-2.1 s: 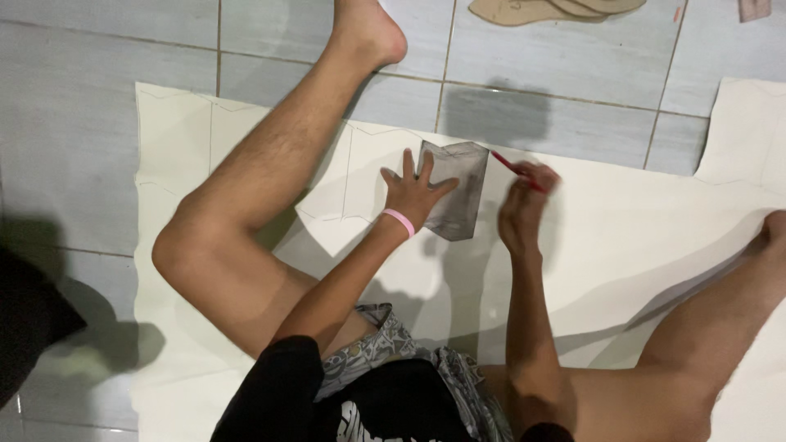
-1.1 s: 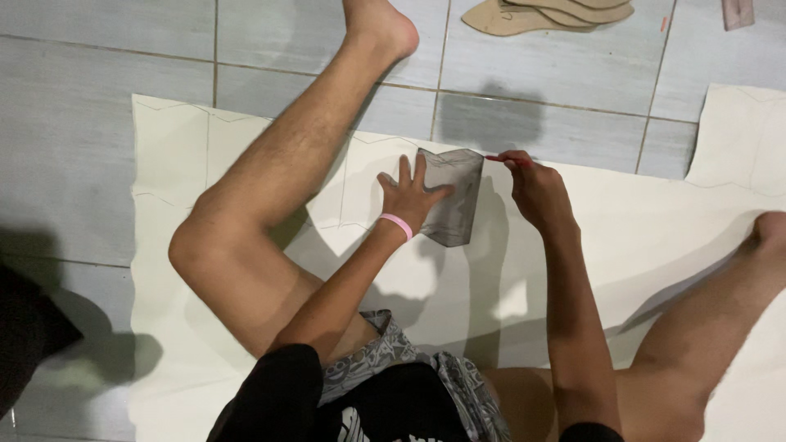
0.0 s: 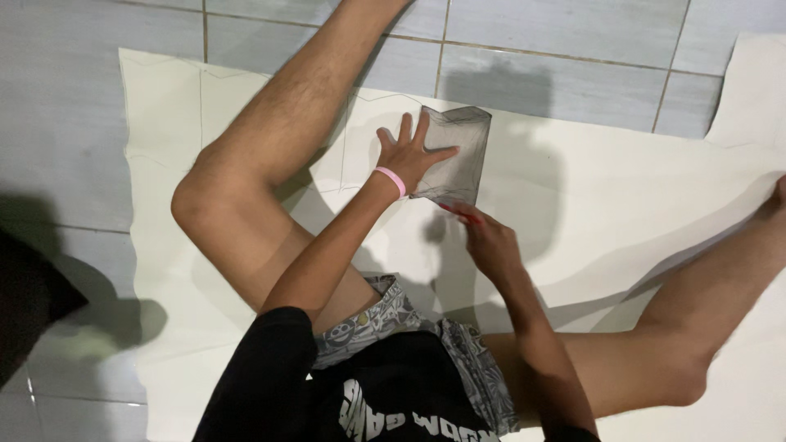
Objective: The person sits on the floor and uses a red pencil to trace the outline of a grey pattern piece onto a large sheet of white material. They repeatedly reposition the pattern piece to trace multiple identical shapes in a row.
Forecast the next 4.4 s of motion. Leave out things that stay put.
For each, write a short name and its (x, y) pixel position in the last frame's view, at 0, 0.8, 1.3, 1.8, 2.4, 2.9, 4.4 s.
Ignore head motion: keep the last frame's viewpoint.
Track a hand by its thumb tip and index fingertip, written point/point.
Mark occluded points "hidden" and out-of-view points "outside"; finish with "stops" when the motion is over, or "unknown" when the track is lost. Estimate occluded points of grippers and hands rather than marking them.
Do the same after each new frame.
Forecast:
grey pattern piece: (451, 156) (511, 172) (515, 167) (513, 167) (514, 164) (513, 161) (502, 165)
red pencil: (463, 214) (557, 216) (556, 224) (552, 222) (553, 218) (552, 215) (571, 137)
left hand: (403, 186)/(454, 151) (474, 209)/(490, 150) (477, 198)/(486, 146) (475, 198)/(484, 146) (476, 201)/(481, 144) (479, 199)/(484, 138) (456, 185)/(503, 163)
right hand: (459, 219)/(454, 205) (522, 229)/(554, 202) (513, 227)/(543, 199) (511, 226)/(540, 199) (511, 223)/(541, 196) (513, 222)/(540, 194) (571, 145)/(568, 137)

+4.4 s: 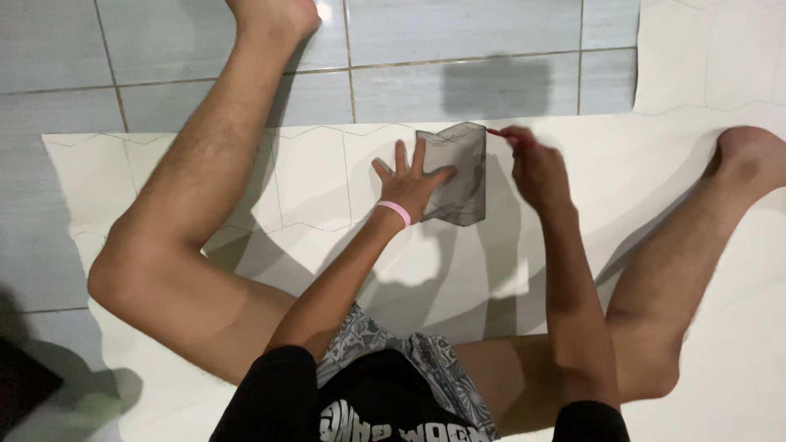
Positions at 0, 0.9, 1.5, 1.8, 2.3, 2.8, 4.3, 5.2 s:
grey pattern piece: (452, 174) (453, 176) (449, 167) (479, 188) (536, 184) (535, 177) (536, 172) (527, 180)
red pencil: (510, 138) (466, 232) (541, 228) (634, 232) (592, 225) (593, 226) (591, 226) (543, 147)
left hand: (411, 200)/(454, 172) (417, 211)/(456, 172) (427, 198)/(415, 122) (455, 167)/(445, 156) (501, 224)/(501, 198) (499, 211)/(500, 166) (501, 210)/(501, 164) (495, 217)/(524, 173)
right hand: (511, 145)/(507, 138) (473, 242)/(461, 225) (544, 230)/(537, 217) (637, 226)/(619, 219) (549, 244)/(584, 208) (546, 235)/(570, 201) (547, 231)/(574, 197) (550, 148)/(537, 146)

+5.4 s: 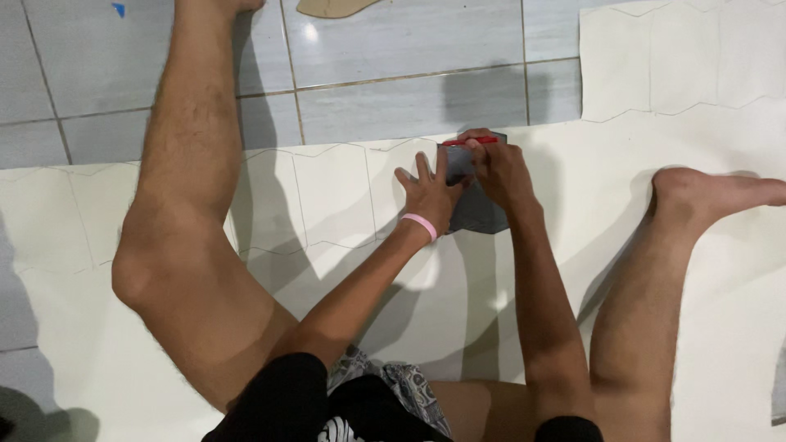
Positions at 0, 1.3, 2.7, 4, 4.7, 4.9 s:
grey pattern piece: (473, 187) (474, 174) (506, 182) (515, 173) stops
red pencil: (472, 141) (514, 236) (562, 216) (559, 215) stops
left hand: (441, 219)/(468, 178) (443, 220)/(471, 169) (486, 225)/(516, 176) (487, 217)/(477, 162) stops
right hand: (471, 139)/(461, 143) (516, 244)/(503, 230) (530, 235)/(560, 205) (527, 226)/(552, 198) stops

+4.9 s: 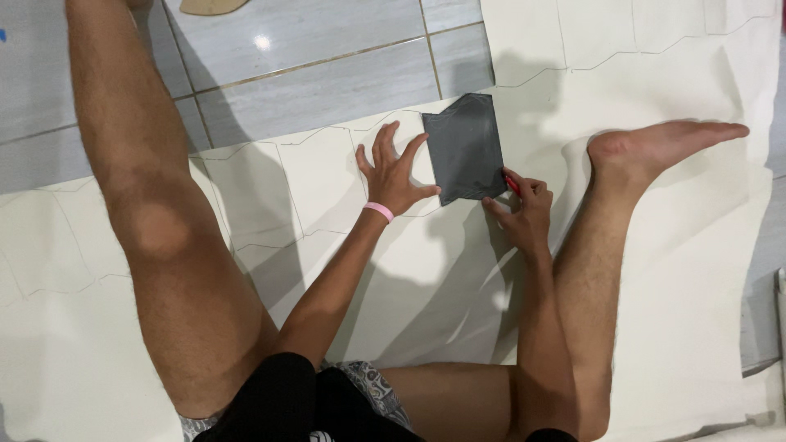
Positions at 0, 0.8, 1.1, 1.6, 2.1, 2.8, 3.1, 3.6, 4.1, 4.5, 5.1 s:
red pencil: (512, 184) (513, 183) (514, 181) (566, 148) (450, 107) (505, 109) (518, 210) (462, 212) (529, 190) (471, 208) (545, 191)
left hand: (441, 196)/(426, 139) (440, 195)/(426, 138) (442, 195)/(426, 136) (440, 201)/(437, 136) (435, 205)/(442, 139) (428, 184)/(461, 136) (425, 182)/(463, 133) (422, 180)/(465, 129) (424, 185)/(467, 125) (424, 181)/(468, 124) (431, 192)/(466, 118)
right hand: (483, 203)/(504, 171) (484, 203)/(505, 171) (483, 202)/(505, 170) (545, 144)/(542, 137) (456, 107)/(447, 108) (510, 110)/(502, 110) (515, 205)/(505, 200) (467, 220)/(455, 205) (516, 195)/(508, 186) (476, 211)/(466, 201) (544, 190)/(538, 180)

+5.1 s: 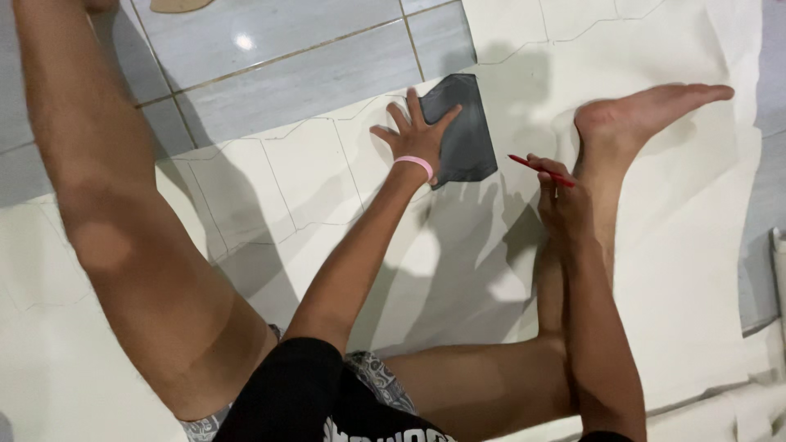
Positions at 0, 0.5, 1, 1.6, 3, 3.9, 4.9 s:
grey pattern piece: (457, 130) (453, 150) (452, 176) (446, 170) (440, 164) stops
red pencil: (542, 169) (559, 186) (510, 195) (513, 195) (431, 196) stops
left hand: (429, 182)/(457, 106) (418, 167)/(400, 129) (400, 260)/(394, 234) (398, 275)/(396, 255) (391, 277)/(393, 265) stops
right hand: (540, 168)/(534, 159) (562, 177)/(557, 169) (475, 205)/(513, 183) (454, 207)/(506, 162) (425, 214)/(429, 188) (411, 211)/(426, 183) (409, 210)/(426, 183)

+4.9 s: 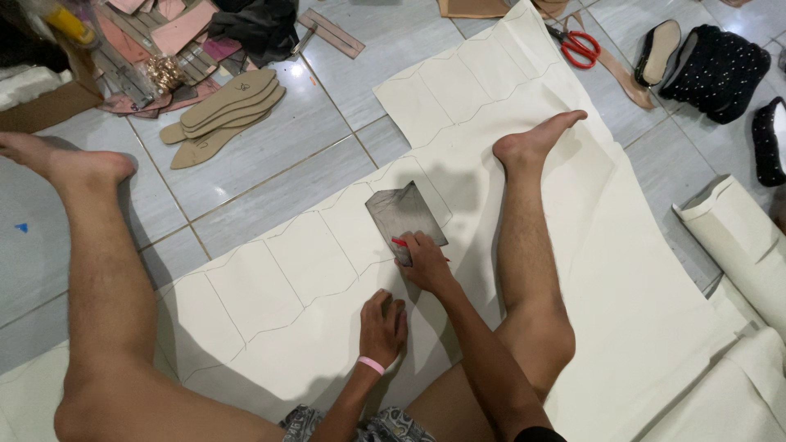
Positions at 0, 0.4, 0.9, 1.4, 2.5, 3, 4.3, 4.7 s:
grey pattern piece: (407, 221) (405, 221) (403, 227) (402, 236) (318, 317) (341, 248) stops
red pencil: (408, 246) (406, 244) (398, 253) (390, 262) (397, 319) (527, 357) hidden (507, 244)
left hand: (402, 315)/(400, 303) (400, 315)/(399, 303) (402, 311)/(400, 298) (383, 302)/(375, 291) (294, 321)/(282, 299) outside outside outside
right hand: (397, 263)/(403, 239) (396, 263)/(401, 241) (389, 269)/(394, 249) (379, 276)/(385, 257) (388, 324)/(389, 309) (526, 352)/(526, 347) (498, 354)/(504, 348) (493, 247)/(504, 233)

